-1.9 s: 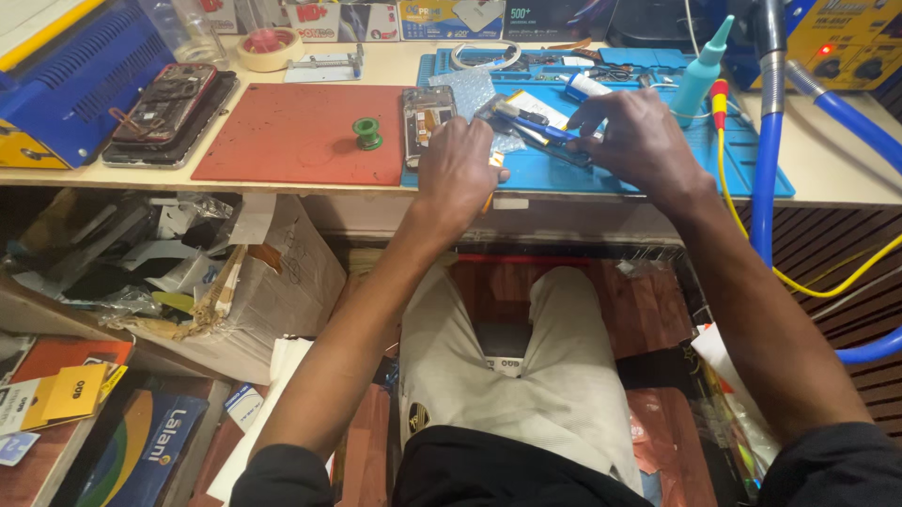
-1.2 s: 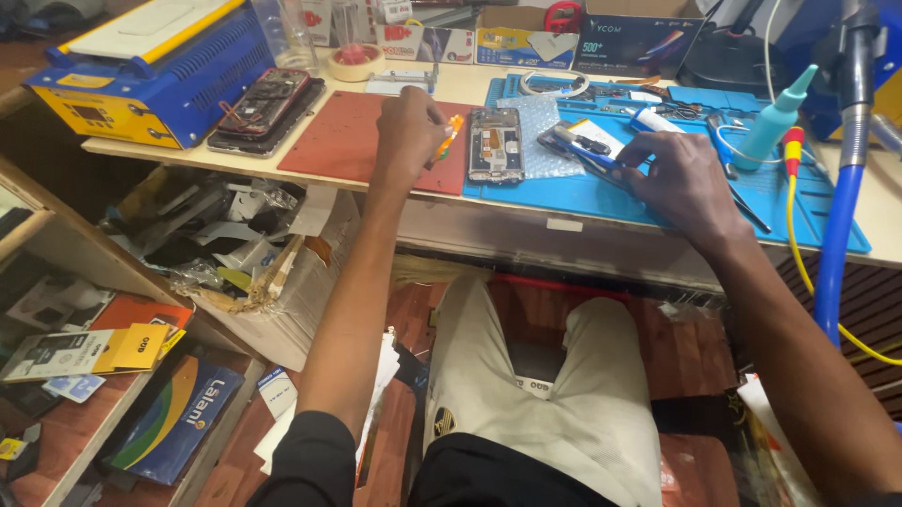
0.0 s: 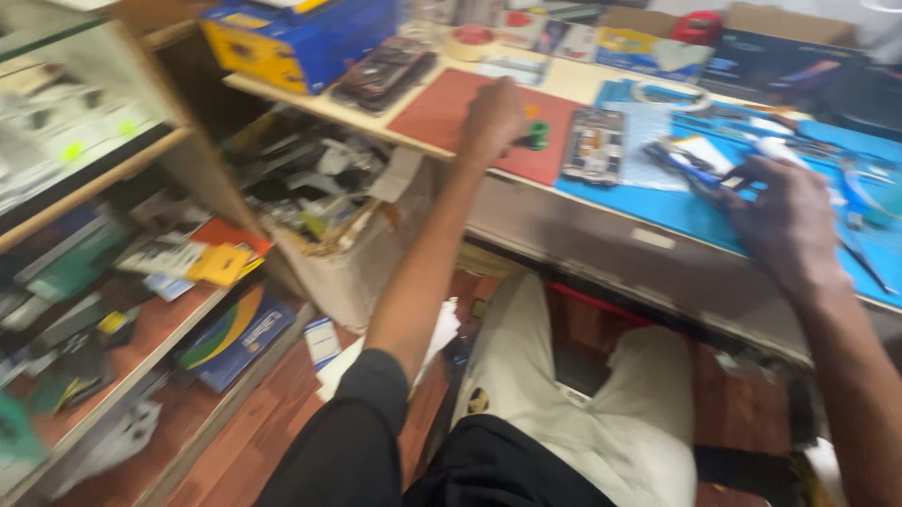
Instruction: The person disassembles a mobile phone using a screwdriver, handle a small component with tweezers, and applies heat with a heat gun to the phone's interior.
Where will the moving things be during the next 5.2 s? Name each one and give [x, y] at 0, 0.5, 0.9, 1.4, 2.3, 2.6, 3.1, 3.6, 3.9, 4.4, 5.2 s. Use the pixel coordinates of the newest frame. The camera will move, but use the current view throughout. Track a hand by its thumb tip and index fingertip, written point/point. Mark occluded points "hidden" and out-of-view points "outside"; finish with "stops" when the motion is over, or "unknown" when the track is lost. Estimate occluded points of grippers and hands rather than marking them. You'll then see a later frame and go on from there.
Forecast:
orange flex cable: [531, 113] [537, 116] [574, 122] [569, 124] [561, 129] stops
blue toothbrush: [702, 175] [835, 159] outside outside outside outside outside stops
small phone circuit board: hidden hidden hidden hidden [747, 183] [784, 184] [774, 198] [766, 200] [750, 196] [752, 199] [763, 194]
teal squeeze bottle: [888, 200] [888, 200] [888, 200] [888, 200] [888, 200] [888, 200] outside outside [887, 182] [860, 183] outside
left hand: [523, 113]/[510, 108] [523, 115]/[517, 116] [564, 114]/[560, 111] [566, 114]/[548, 103] [771, 194]/[777, 173] [782, 182]/[782, 177] [761, 194]/[779, 181] [748, 204]/[767, 186] [731, 202]/[745, 185] [734, 203]/[745, 188] [747, 190]/[758, 185]
right hand: [717, 194]/[731, 183] [735, 187]/[737, 169] [785, 198]/[791, 181] [820, 190]/[826, 174] [821, 202]/[832, 189] [801, 195]/[810, 177] outside outside [849, 200]/[868, 159] [816, 199]/[847, 161] outside

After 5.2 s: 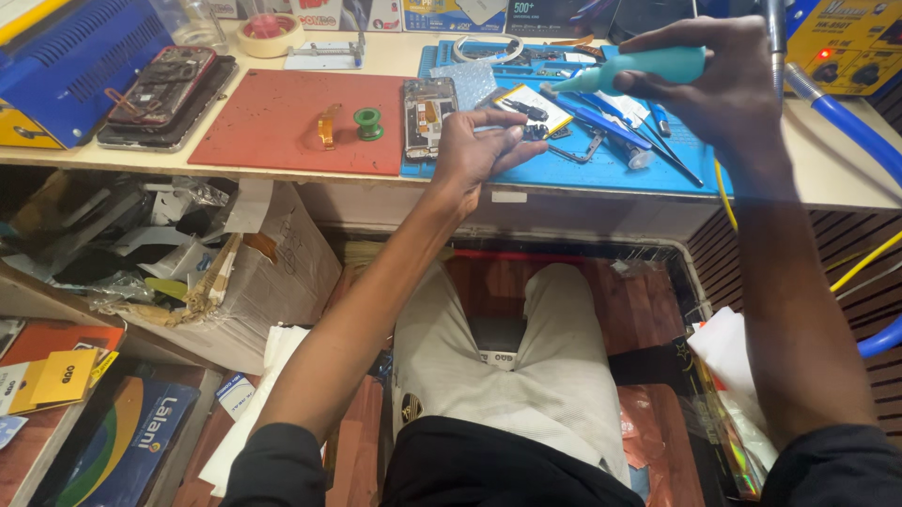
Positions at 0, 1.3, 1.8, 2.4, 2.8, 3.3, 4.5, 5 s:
blue toothbrush: [592, 115] [592, 115] [592, 115] [592, 115] [592, 115] [592, 115] [591, 80] [597, 98]
teal squeeze bottle: [641, 70] [605, 105] [621, 80] [700, 62] [714, 73] [709, 83] [716, 76] [716, 76]
left hand: [517, 134]/[524, 125] [518, 153]/[531, 116] [521, 147]/[531, 115] [526, 132]/[531, 118] [522, 127]/[526, 116] [519, 131]/[530, 117] [497, 131]/[515, 117] [502, 134]/[518, 114]
right hand: [614, 89]/[631, 52] [578, 125]/[589, 88] [597, 92]/[608, 55] [675, 75]/[712, 56] [688, 83]/[726, 71] [682, 100]/[719, 77] [651, 80]/[615, 73] [575, 117]/[557, 92]

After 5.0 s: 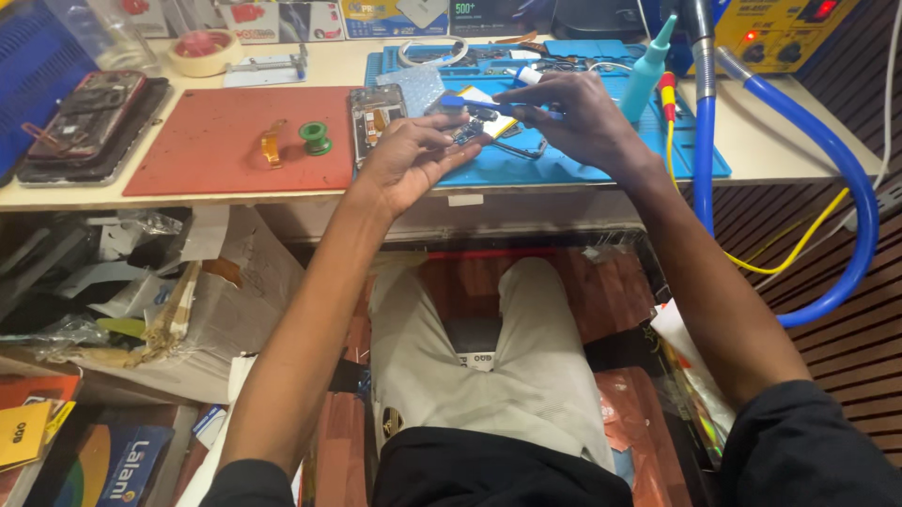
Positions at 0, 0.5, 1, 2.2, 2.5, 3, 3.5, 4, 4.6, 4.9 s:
blue toothbrush: [505, 107] [522, 114] [515, 123] [519, 118] [500, 122] [514, 119] [515, 119] [497, 126] [505, 114] [509, 112]
small phone circuit board: [467, 132] [467, 132] [460, 140] [453, 133] [445, 138] [449, 137] [449, 135] [445, 140] [458, 129] [460, 130]
left hand: [448, 140]/[462, 120] [443, 114]/[459, 114] [433, 102]/[451, 112] [426, 93]/[444, 104] [422, 89]/[452, 110] [419, 91]/[449, 108] [415, 89]/[452, 116] [412, 86]/[454, 116] [454, 129]/[461, 114] [458, 139]/[463, 116]
right hand: [516, 119]/[497, 95] [531, 124]/[513, 104] [521, 134]/[503, 114] [540, 120]/[510, 110] [515, 128]/[492, 113] [532, 124]/[509, 114] [538, 123]/[505, 115] [512, 132]/[492, 120] [532, 121]/[501, 107] [536, 106]/[507, 107]

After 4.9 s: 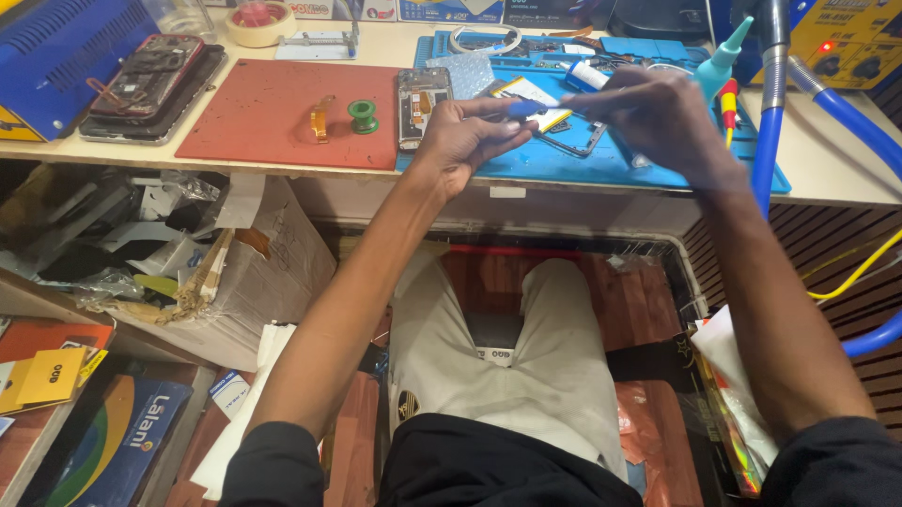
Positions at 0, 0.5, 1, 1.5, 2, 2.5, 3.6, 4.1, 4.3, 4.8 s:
blue toothbrush: [572, 104] [594, 87] [578, 99] [571, 103] [575, 101] [573, 105] [565, 115] [577, 103] [555, 117] [600, 71]
left hand: [513, 129]/[520, 106] [509, 126]/[517, 102] [511, 128]/[522, 98] [506, 127]/[518, 98] [505, 122]/[516, 95] [506, 122]/[517, 99] [494, 105]/[509, 97] [470, 67]/[509, 106] [473, 69]/[488, 84] [510, 120]/[516, 99]
right hand: [599, 101]/[570, 99] [623, 92]/[592, 83] [600, 98]/[575, 97] [597, 107]/[571, 101] [600, 99]/[565, 93] [597, 107]/[571, 104] [576, 124]/[554, 110] [592, 105]/[566, 96] [574, 121]/[556, 114] [623, 81]/[599, 66]

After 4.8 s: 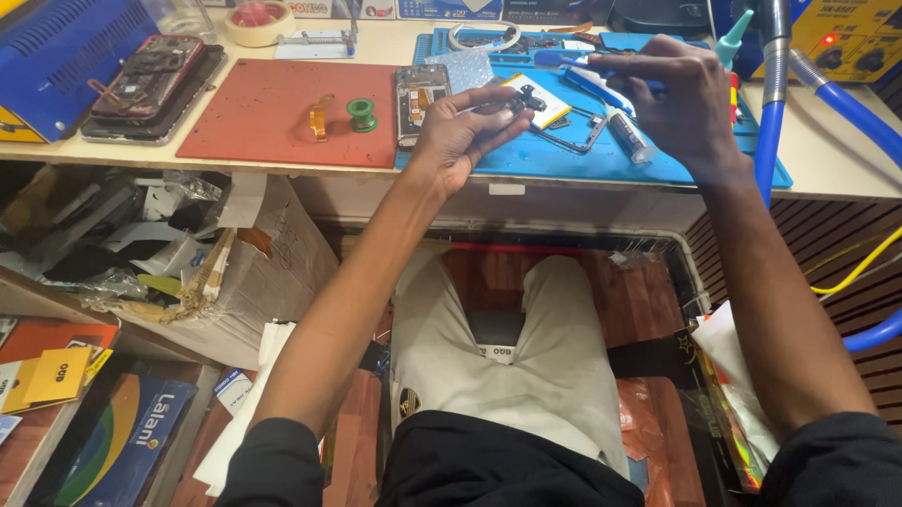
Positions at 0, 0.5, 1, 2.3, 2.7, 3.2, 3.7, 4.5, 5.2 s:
blue toothbrush: [599, 66] [543, 93] [557, 73] [544, 119] [548, 116] [560, 131] [567, 107] [590, 128] [590, 128]
small phone circuit board: [524, 101] [533, 114] [522, 118] [510, 125] [518, 126] [511, 116] [521, 120] [521, 136] hidden
heat gun with blue hose: [775, 17] [775, 17] [775, 17] [775, 17] [775, 17] [775, 17] [775, 17] outside outside
left hand: [509, 116]/[514, 95] [521, 132]/[526, 111] [511, 119]/[522, 99] [476, 83]/[500, 96] [511, 131]/[518, 96] [500, 124]/[504, 84] [513, 123]/[522, 105] [533, 139]/[533, 132] [538, 124]/[538, 109]
right hand: [622, 76]/[598, 61] [553, 122]/[561, 97] [578, 82]/[563, 61] [561, 131]/[541, 108] [573, 128]/[549, 106] [610, 138]/[588, 116] [572, 112]/[570, 90] [777, 40]/[813, 11] [835, 9]/outside

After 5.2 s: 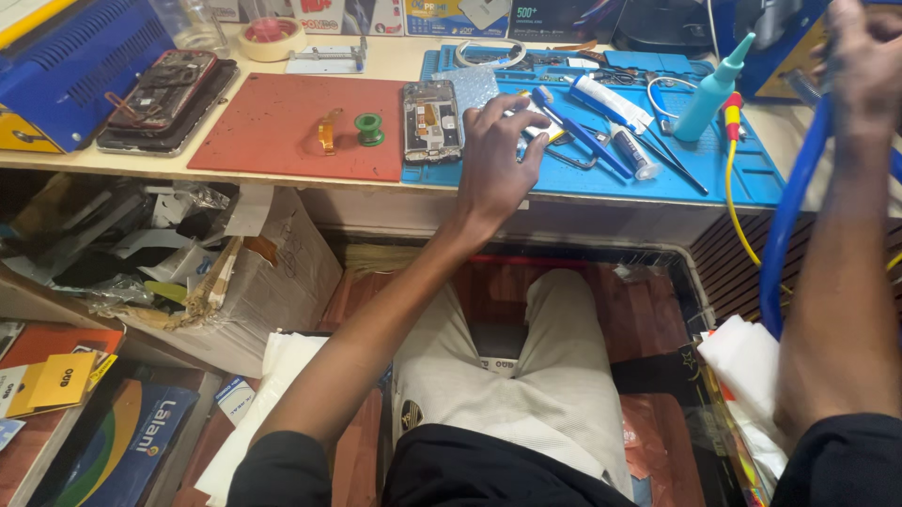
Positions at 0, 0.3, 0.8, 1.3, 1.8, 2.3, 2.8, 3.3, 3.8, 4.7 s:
heat gun with blue hose: [834, 21] [816, 15] [837, 42] [718, 134] [602, 91] [599, 72] [641, 74] [625, 91] [604, 94] [602, 48]
left hand: [545, 141]/[545, 126] [552, 115]/[552, 91] [577, 110]/[578, 77] [642, 151]/[625, 70] [604, 117]/[567, 92] [603, 106]/[557, 75] [522, 165]/[523, 149] [526, 154]/[532, 128] [515, 127]/[520, 124] [607, 88]/[563, 41]
right hand: [840, 31]/[850, 20] [821, 51]/[821, 51] [809, 97]/[804, 77] [764, 151]/[718, 120] [643, 191]/[658, 167] [633, 62]/[643, 0] [733, 29]/[708, 6] [688, 34]/outside [650, 49]/[664, 10] [620, 45]/outside

